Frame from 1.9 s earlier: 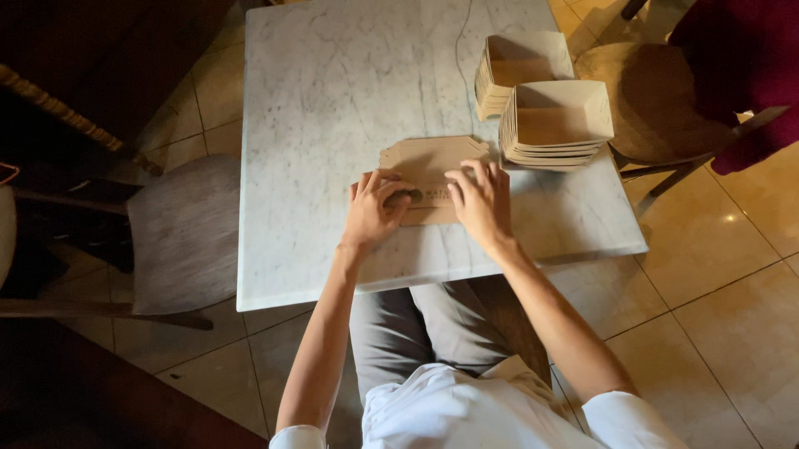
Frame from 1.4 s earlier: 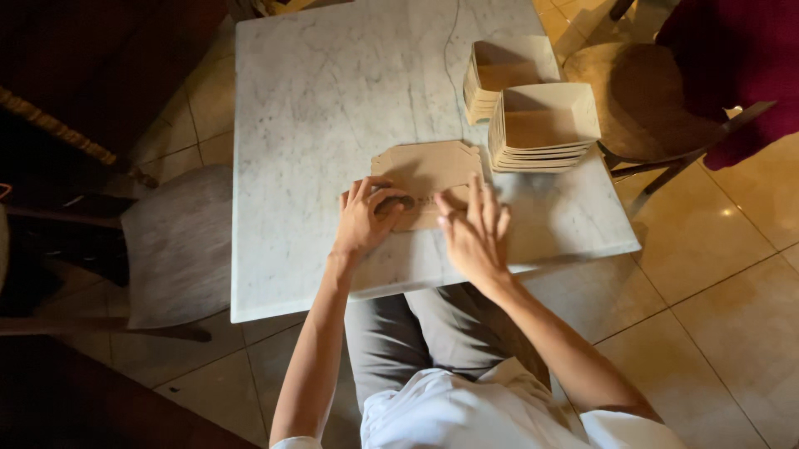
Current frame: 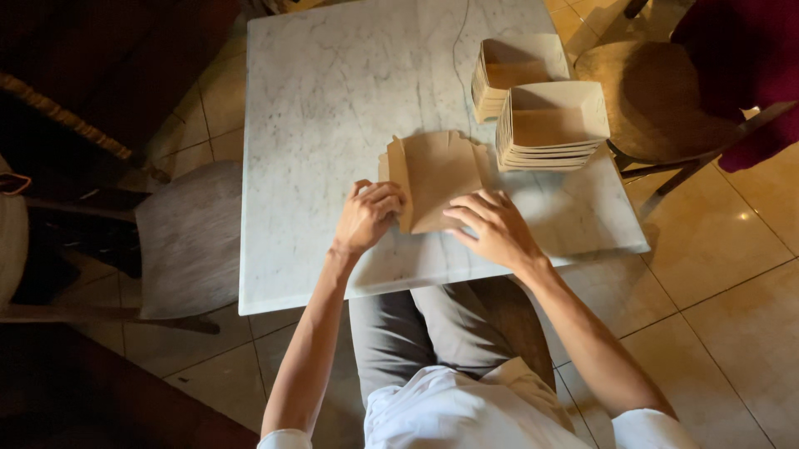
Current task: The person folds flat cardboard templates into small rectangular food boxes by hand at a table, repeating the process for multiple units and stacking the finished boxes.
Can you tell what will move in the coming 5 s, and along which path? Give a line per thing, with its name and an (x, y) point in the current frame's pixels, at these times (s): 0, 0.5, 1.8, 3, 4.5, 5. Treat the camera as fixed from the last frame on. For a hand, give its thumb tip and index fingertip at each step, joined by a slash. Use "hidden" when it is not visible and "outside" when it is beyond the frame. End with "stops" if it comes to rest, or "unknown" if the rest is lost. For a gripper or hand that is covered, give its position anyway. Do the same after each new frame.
left hand: (403, 209)/(398, 214) (417, 205)/(407, 198) (420, 214)/(408, 190) (404, 198)/(396, 194) (399, 214)/(408, 207) (444, 216)/(441, 206)
right hand: (454, 227)/(451, 215) (446, 197)/(448, 192) (447, 207)/(458, 194) (445, 234)/(422, 217) (465, 231)/(463, 195) (469, 226)/(470, 217)

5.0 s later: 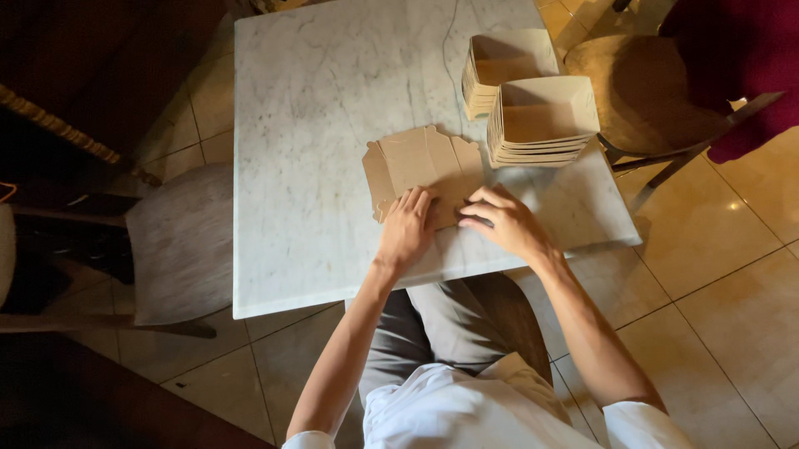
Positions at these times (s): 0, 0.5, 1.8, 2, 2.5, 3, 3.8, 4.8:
brown cardboard food box template: (422, 177) (422, 176) (425, 178) (426, 173) (426, 193) (422, 183) stops
left hand: (438, 213)/(435, 203) (443, 211)/(448, 203) (449, 221)/(445, 199) (435, 227)/(436, 219) (392, 242)/(386, 232) (404, 213)/(386, 206) (397, 212)/(395, 205) (418, 223)/(416, 205)
right hand: (463, 222)/(464, 214) (459, 183)/(461, 182) (466, 214)/(470, 210) (446, 228)/(452, 225) (447, 228)/(439, 218) (436, 207)/(431, 183) (429, 224)/(427, 224) (450, 224)/(460, 224)

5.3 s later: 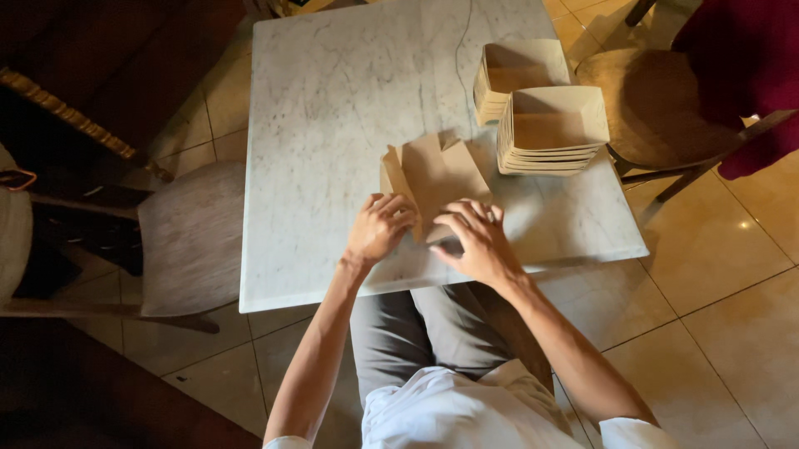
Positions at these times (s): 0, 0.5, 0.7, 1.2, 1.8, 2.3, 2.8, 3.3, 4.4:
left hand: (414, 221)/(412, 223) (407, 233)/(403, 219) (406, 226)/(413, 216) (424, 212)/(427, 198) (432, 229)/(424, 189) (407, 223)/(399, 223) (402, 206)/(390, 206) (404, 216)/(398, 197) (448, 223)/(449, 201)
right hand: (439, 247)/(437, 223) (446, 210)/(446, 202) (443, 199)/(439, 198) (431, 222)/(435, 215) (461, 211)/(466, 207) (444, 225)/(450, 223) (441, 228)/(420, 218) (428, 226)/(415, 219) (477, 221)/(481, 216)

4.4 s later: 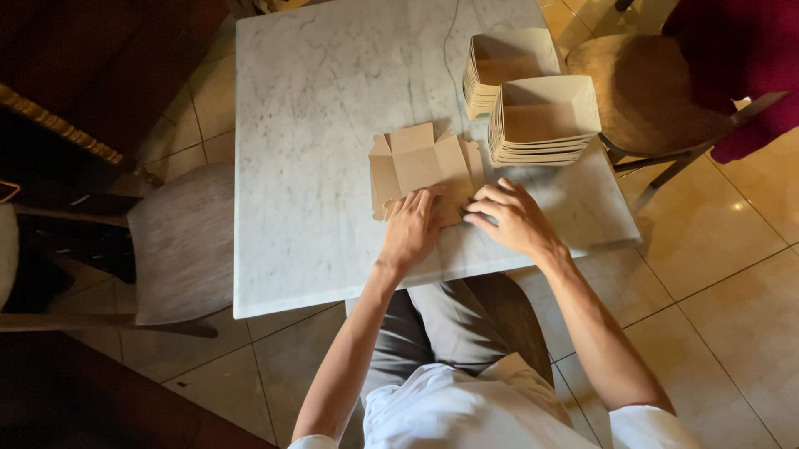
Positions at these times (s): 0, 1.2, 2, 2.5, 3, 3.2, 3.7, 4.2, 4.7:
brown cardboard food box template: (421, 175) (421, 174) (416, 159) (419, 159) (424, 162) (434, 158) (433, 178) (431, 167) (433, 175)
left hand: (440, 220)/(440, 197) (441, 222)/(440, 208) (418, 166)/(420, 170) (423, 162)/(424, 167) (434, 167)/(436, 170) (448, 180)/(447, 179) (428, 173)/(430, 173) (401, 171)/(400, 173) (443, 186)/(435, 170)
right hand: (469, 217)/(472, 212) (470, 201)/(472, 195) (432, 168)/(443, 157) (435, 170)/(435, 163) (442, 170)/(452, 167) (439, 174)/(467, 177) (458, 172)/(457, 183) (465, 171)/(477, 159) (437, 189)/(439, 175)

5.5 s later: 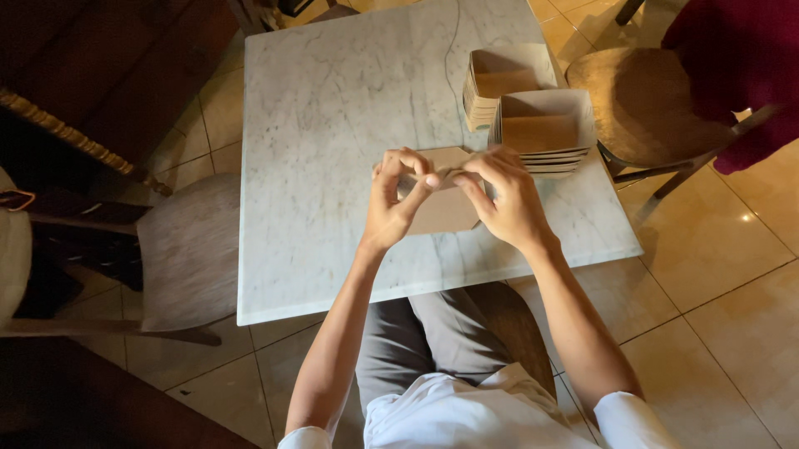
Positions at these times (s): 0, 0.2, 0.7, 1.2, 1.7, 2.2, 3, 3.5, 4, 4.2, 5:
brown cardboard food box template: (439, 178) (440, 177) (434, 193) (436, 198) (434, 198) (435, 185) (431, 189) (437, 201) (436, 202) (437, 203) (428, 191)
left hand: (432, 174)/(424, 179) (430, 182)/(421, 190) (436, 183)/(423, 173) (435, 198)/(432, 172) (435, 199)/(429, 172) (419, 176)/(408, 167) (430, 172)/(430, 189) (435, 179)/(433, 202) (427, 179)/(428, 202) (430, 180)/(428, 203) (409, 181)/(417, 173)
right hand: (456, 179)/(460, 178) (450, 172)/(459, 168) (443, 178)/(447, 186) (444, 182)/(454, 191) (442, 186)/(453, 198) (474, 170)/(471, 165) (446, 180)/(449, 155) (452, 187)/(447, 164) (447, 197)/(444, 171) (453, 195)/(451, 173) (452, 186)/(453, 185)

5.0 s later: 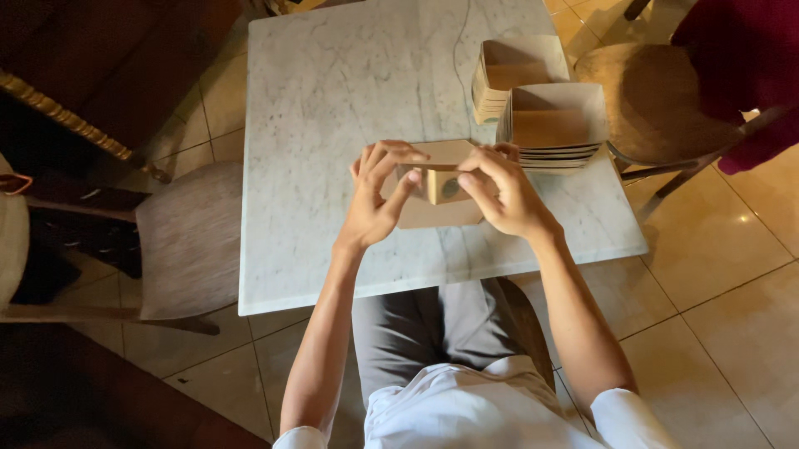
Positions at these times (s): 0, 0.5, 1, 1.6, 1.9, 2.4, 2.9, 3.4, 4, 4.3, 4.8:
brown cardboard food box template: (437, 182) (429, 174) (449, 181) (450, 167) (450, 174) (441, 175) (443, 179) (445, 181) (435, 154) (437, 168) (507, 123)
left hand: (419, 172)/(426, 163) (404, 176)/(401, 182) (450, 195)/(446, 179) (413, 162)/(421, 172) (424, 163)/(430, 179) (442, 167)/(441, 174) (441, 179)/(442, 174) (444, 175)/(444, 174) (393, 166)/(383, 132) (405, 163)/(406, 142) (475, 167)/(432, 137)
right hand: (461, 178)/(461, 177) (469, 191)/(474, 160) (446, 197)/(445, 168) (464, 168)/(465, 156) (461, 165)/(454, 160) (450, 166)/(440, 164) (449, 168)/(445, 175) (455, 169)/(451, 171) (458, 193)/(458, 186) (472, 213)/(472, 209) (501, 169)/(492, 90)

